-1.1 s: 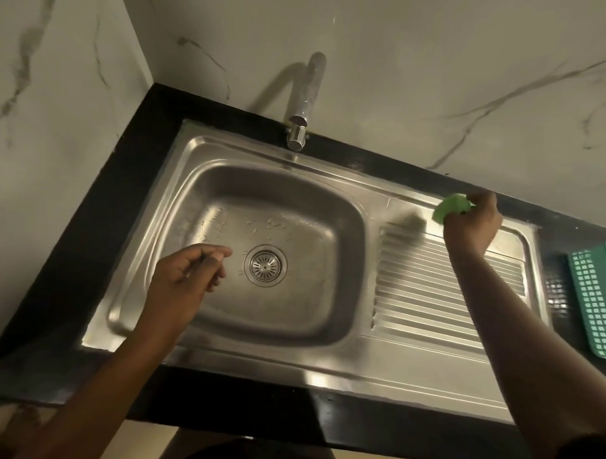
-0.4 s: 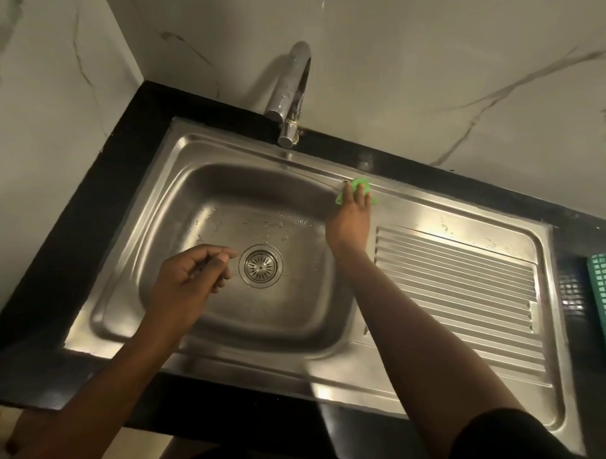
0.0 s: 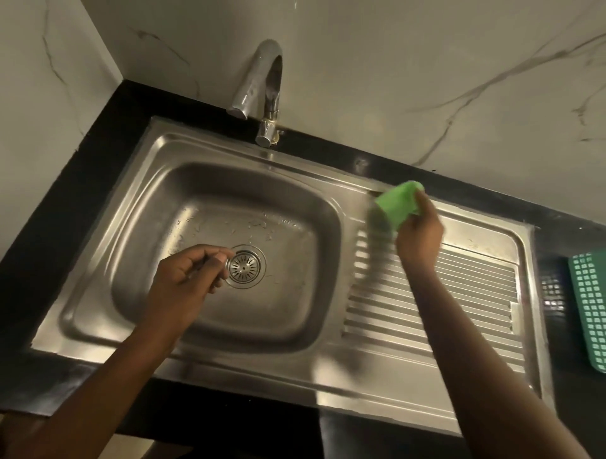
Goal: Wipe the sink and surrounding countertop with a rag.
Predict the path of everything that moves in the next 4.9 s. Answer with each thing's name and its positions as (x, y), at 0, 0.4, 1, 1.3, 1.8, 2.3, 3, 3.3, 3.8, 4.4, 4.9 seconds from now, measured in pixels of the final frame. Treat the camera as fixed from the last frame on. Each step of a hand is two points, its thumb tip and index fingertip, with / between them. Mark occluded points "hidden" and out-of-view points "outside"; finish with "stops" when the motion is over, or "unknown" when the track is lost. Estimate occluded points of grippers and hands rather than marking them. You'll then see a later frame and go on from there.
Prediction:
green rag: (399, 203) (396, 201) (328, 175) (380, 170) (282, 167) (226, 164) (305, 186) (249, 155) (180, 111) (142, 142) (100, 317)
left hand: (219, 256)/(233, 253) (224, 261)/(238, 259) (189, 247)/(203, 243) (164, 249)/(177, 245) (157, 245)/(171, 241) (133, 241)/(149, 237) (136, 245)/(147, 241) (121, 246)/(137, 242) (92, 246)/(113, 243) (72, 269)/(85, 262) (31, 268)/(57, 261)
right hand: (414, 219)/(417, 195) (367, 206)/(381, 185) (335, 193)/(328, 162) (367, 184)/(379, 168) (293, 195)/(279, 163) (216, 193)/(214, 152) (308, 208)/(315, 173) (238, 178)/(240, 141) (194, 113)/(185, 88) (134, 169)/(125, 138) (94, 343)/(78, 329)

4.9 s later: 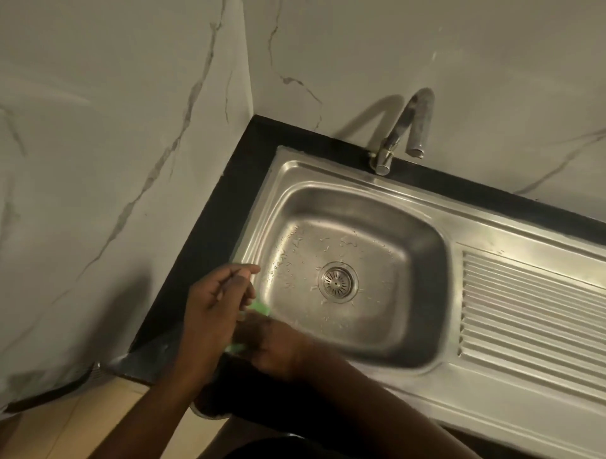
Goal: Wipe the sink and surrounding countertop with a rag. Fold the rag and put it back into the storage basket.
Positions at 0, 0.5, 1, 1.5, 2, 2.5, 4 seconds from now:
green rag: (251, 320) (333, 385) (476, 437) outside (485, 389) outside outside
left hand: (246, 275)/(259, 270) (268, 299)/(286, 294) (396, 422)/(407, 404) outside/(474, 397) (490, 376)/(495, 367) outside outside
right hand: (249, 342)/(234, 329) (358, 393)/(335, 387) (488, 434)/(467, 414) outside/(482, 421) (551, 396)/(522, 370) outside outside

